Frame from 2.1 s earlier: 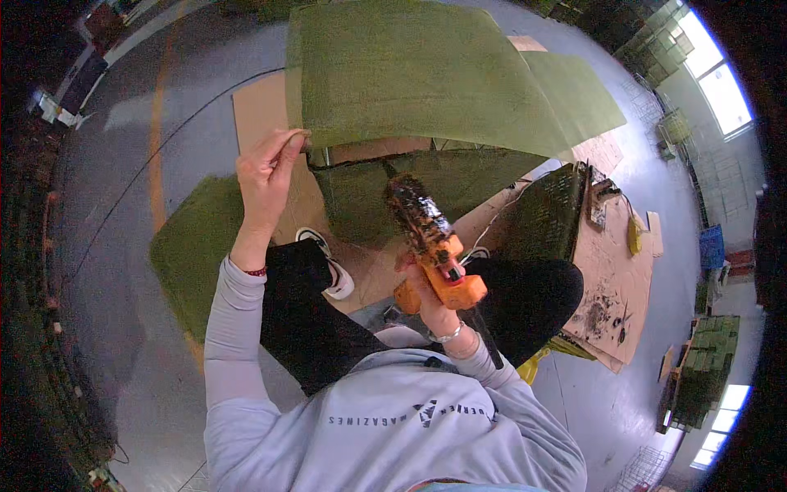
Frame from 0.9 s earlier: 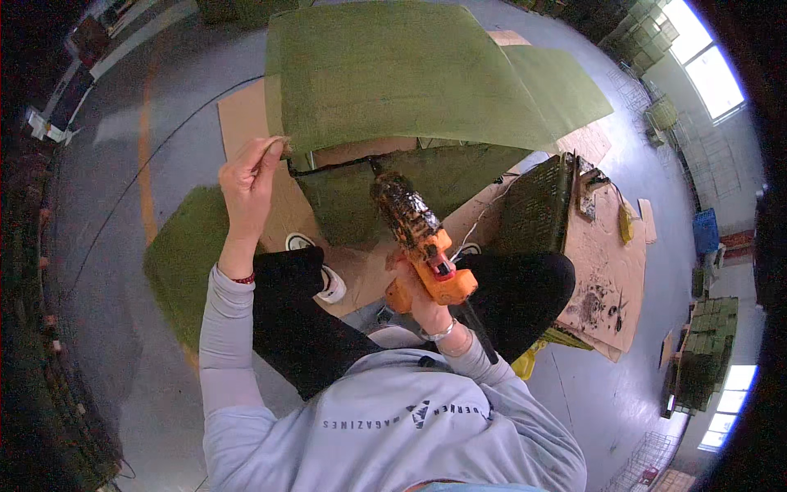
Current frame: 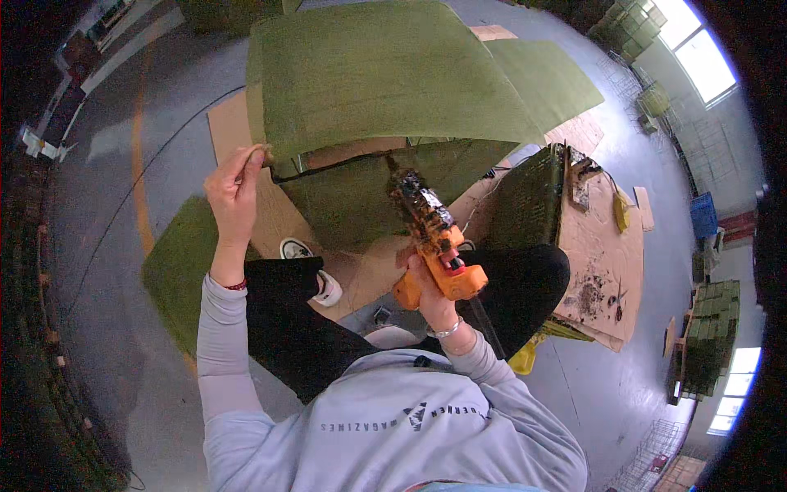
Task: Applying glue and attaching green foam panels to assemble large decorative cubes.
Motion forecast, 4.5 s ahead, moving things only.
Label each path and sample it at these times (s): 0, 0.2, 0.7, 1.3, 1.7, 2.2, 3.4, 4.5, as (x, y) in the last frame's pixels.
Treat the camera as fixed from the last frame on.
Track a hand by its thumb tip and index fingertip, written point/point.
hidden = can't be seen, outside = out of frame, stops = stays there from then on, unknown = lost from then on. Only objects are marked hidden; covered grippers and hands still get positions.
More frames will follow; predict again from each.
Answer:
orange hot glue gun: (434, 235) (426, 237) (420, 237) (465, 228) (455, 231) (442, 233) (494, 218) (559, 194)
green mesh panel: (369, 76) (369, 75) (372, 74) (379, 72) (379, 72) (381, 74) (386, 75) (378, 87)
left hand: (260, 154)/(260, 150) (258, 154)/(258, 151) (259, 153)/(260, 151) (257, 152)/(258, 150) (255, 152)/(256, 152) (257, 152)/(258, 153) (249, 147)/(251, 151) (255, 128)/(255, 126)
right hand: (406, 262)/(411, 251) (401, 262)/(406, 251) (396, 262)/(402, 255) (435, 250)/(439, 240) (426, 254)/(435, 244) (413, 257)/(418, 250) (468, 238)/(472, 226) (550, 202)/(546, 196)

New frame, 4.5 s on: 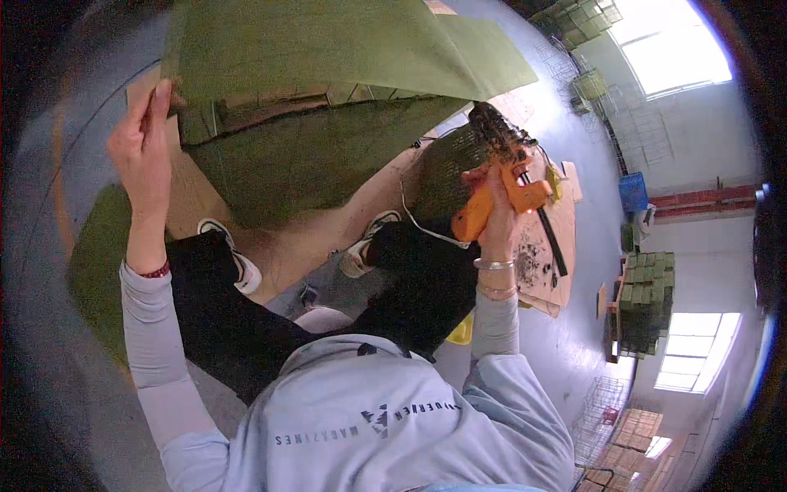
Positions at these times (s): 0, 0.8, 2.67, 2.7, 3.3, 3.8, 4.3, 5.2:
green mesh panel: (314, 37) (349, 82) (409, 76) (409, 71) (415, 69) (408, 78) (403, 77) (411, 68)
left hand: (165, 85)/(166, 84) (167, 63)/(172, 81) (169, 56)/(175, 72) (160, 63)/(167, 77) (162, 58)/(171, 73) (175, 48)/(187, 66) (171, 48)/(172, 72) (168, 40)/(176, 59)
right hand: (494, 171)/(488, 164) (514, 160)/(510, 159) (512, 163)/(504, 163) (511, 162)/(502, 162) (505, 164)/(501, 165) (504, 167)/(498, 172) (500, 170)/(496, 171) (495, 173)/(486, 176)

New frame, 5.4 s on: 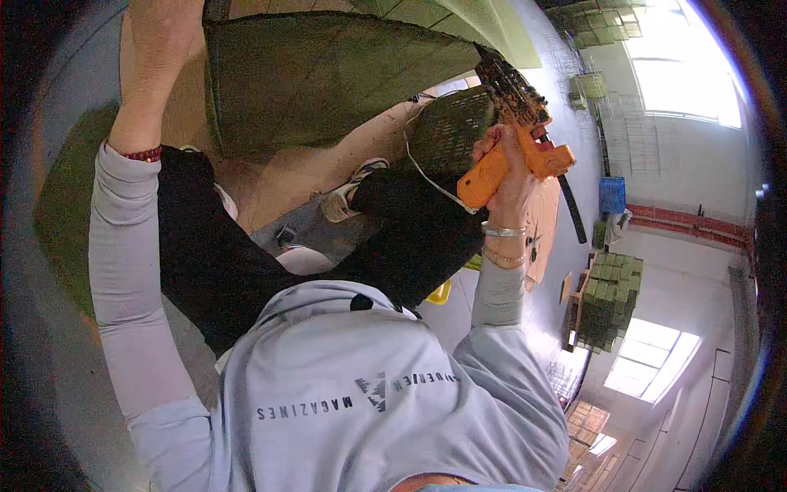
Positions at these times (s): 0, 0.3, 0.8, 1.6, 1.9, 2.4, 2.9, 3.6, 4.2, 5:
orange hot glue gun: (518, 125) (518, 125) (515, 125) (512, 123) (509, 125) (504, 118) (501, 117) (499, 117) (499, 118) (466, 113)
green mesh panel: (465, 12) (469, 12) (473, 10) (449, 0) outside outside outside outside outside outside
right hand: (509, 130)/(498, 132) (508, 129)/(494, 131) (503, 129)/(491, 133) (504, 130)/(491, 133) (496, 131)/(486, 131) (489, 130)/(482, 126) (481, 128)/(473, 130) (490, 129)/(479, 121) (485, 129)/(480, 123) (446, 131)/(445, 121)

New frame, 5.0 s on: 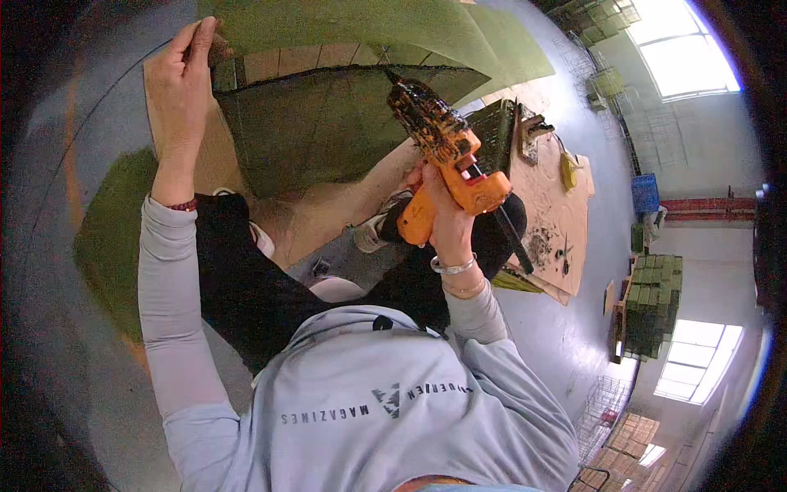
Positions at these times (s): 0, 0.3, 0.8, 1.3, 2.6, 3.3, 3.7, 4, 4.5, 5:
orange hot glue gun: (448, 148) (457, 147) (439, 151) (428, 154) (333, 163) (293, 171) (280, 174) (279, 171) (327, 168) (490, 189)
green mesh panel: (357, 20) (356, 20) (354, 21) (354, 21) (344, 12) (343, 12) (344, 10) (345, 10) (343, 8) (329, 21)
left hand: (212, 26)/(211, 28) (214, 26)/(212, 24) (215, 28)/(216, 27) (215, 26)/(215, 25) (213, 29)/(211, 28) (215, 29)/(215, 28) (215, 29)/(213, 29) (215, 28)/(214, 29) (212, 35)/(213, 32) (204, 97)/(211, 82)
right hand: (430, 168)/(431, 158) (437, 167)/(435, 158) (416, 174)/(418, 162) (410, 174)/(408, 167) (342, 188)/(343, 180) (309, 202)/(313, 189) (295, 210)/(302, 192) (294, 206)/(298, 189) (333, 202)/(331, 188) (476, 213)/(444, 188)

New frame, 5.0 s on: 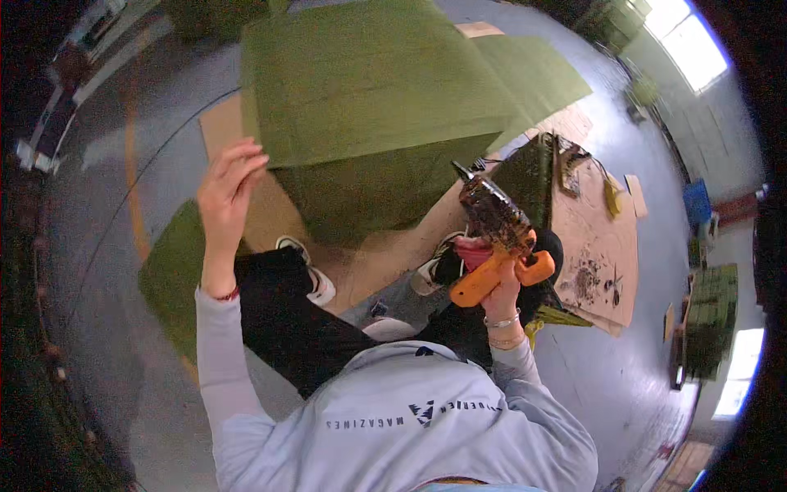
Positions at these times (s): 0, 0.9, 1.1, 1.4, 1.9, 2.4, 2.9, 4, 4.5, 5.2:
orange hot glue gun: (504, 236) (607, 198) (597, 222) (590, 225) (567, 212) (581, 216) stops
green mesh panel: (363, 80) (360, 94) (360, 94) (360, 94) (360, 94) (360, 94) (360, 94) (359, 106) (357, 102) (349, 100)
left hand: (259, 168)/(263, 156) (241, 196)/(249, 186) (238, 193)/(244, 182) (224, 209)/(230, 198) (272, 246)/(266, 237) (374, 256)/(374, 242) (386, 257)/(389, 247) (453, 156)/(459, 174) (446, 156)/(449, 169) (440, 158)/(444, 170)
right hand: (508, 255)/(479, 234) (616, 211)/(608, 200) (609, 225)/(603, 221) (590, 223)/(582, 217) (560, 203)/(565, 211) (384, 263)/(384, 257) (399, 260)/(402, 258) (488, 145)/(478, 163) (516, 140)/(502, 145) (515, 122)/(504, 131)

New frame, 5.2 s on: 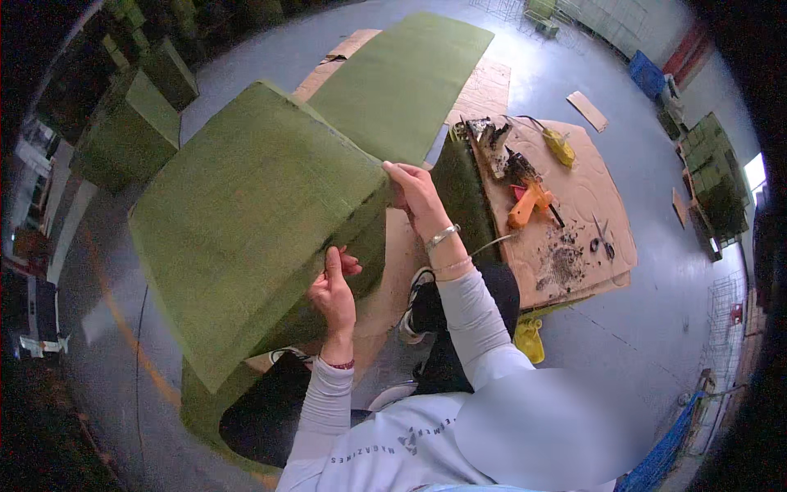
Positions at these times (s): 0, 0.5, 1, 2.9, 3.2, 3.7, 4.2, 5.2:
green mesh panel: (248, 215) (254, 215) (257, 215) (259, 206) (263, 208) (267, 209) (260, 200) (259, 206)
left hand: (333, 251)/(348, 253) (332, 249)/(348, 255) (332, 248)/(348, 254) (298, 274)/(319, 277) (300, 273)/(316, 277) (282, 290)/(301, 293) (272, 303)/(294, 308) (254, 322)/(273, 322)
right hand: (392, 160)/(387, 176) (397, 175)/(386, 193) (385, 189)/(381, 203) (336, 233)/(339, 247) (319, 253)/(325, 267) (305, 267)/(314, 282) (300, 278)/(307, 291) (278, 297)/(283, 310)

